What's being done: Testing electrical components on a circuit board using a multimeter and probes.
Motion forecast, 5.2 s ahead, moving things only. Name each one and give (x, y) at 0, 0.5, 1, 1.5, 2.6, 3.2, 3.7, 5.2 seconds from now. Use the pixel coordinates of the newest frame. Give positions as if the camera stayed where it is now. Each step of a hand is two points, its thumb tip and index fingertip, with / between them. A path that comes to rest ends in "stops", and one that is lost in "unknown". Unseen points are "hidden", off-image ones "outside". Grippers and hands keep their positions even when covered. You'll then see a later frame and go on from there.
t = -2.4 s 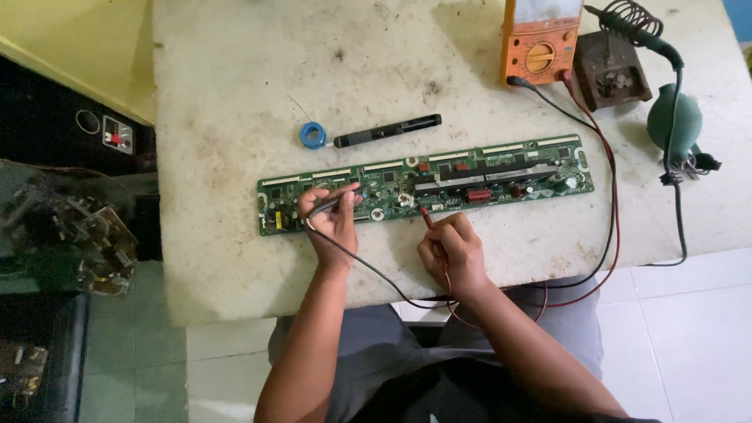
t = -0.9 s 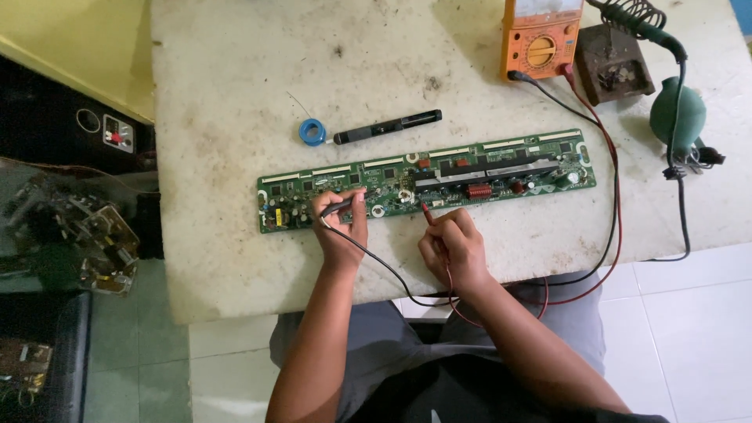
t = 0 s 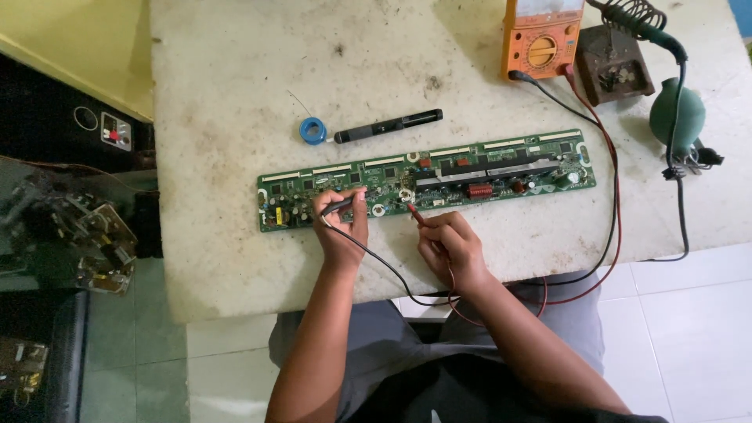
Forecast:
black multimeter probe: (341, 204) (341, 204) (342, 204) (312, 216) (299, 224) stops
left hand: (362, 194)/(344, 199) (364, 194)/(345, 199) (363, 194)/(344, 198) (331, 200)/(307, 206) (312, 214)/(298, 215) stops

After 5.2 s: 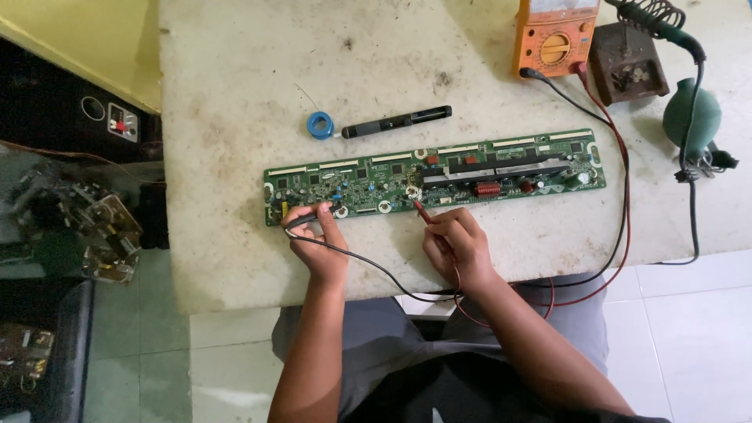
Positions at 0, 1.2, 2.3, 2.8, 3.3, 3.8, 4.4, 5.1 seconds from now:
black multimeter probe: (309, 217) (322, 220) (328, 215) stops
left hand: (322, 207)/(309, 211) (338, 209)/(325, 211) (343, 205)/(333, 209) stops
right hand: (432, 230)/(432, 231) (433, 230)/(433, 232) (432, 229)/(431, 230) (432, 230)/(432, 230) (431, 229)/(431, 231) (442, 236)/(438, 237) stops

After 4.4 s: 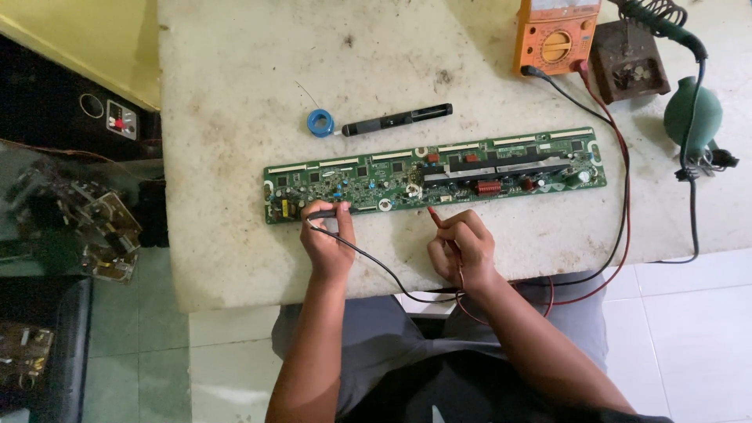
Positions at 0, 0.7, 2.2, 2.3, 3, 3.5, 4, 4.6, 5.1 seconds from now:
black multimeter probe: (328, 214) (328, 214) (275, 236) stops
left hand: (344, 203)/(333, 207) (345, 202)/(333, 206) (280, 225)/(264, 232) (282, 226)/(266, 233) (289, 220)/(278, 228) (285, 219)/(273, 227) stops

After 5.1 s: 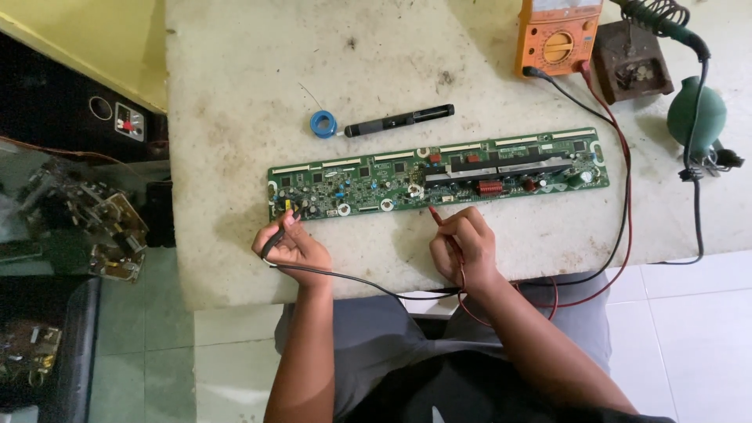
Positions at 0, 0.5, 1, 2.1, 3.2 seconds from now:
black multimeter probe: (277, 236) (277, 236) (276, 235) (273, 235) (225, 261)
red multimeter probe: (441, 222) (439, 223) (440, 223) (440, 221) (681, 212)
left hand: (287, 221)/(272, 228) (285, 221)/(272, 228) (285, 220)/(271, 229) (283, 220)/(269, 228) (238, 248)/(229, 251)
right hand: (448, 232)/(445, 234) (448, 232)/(446, 234) (448, 231)/(445, 233) (447, 231)/(445, 233) (694, 228)/(693, 225)

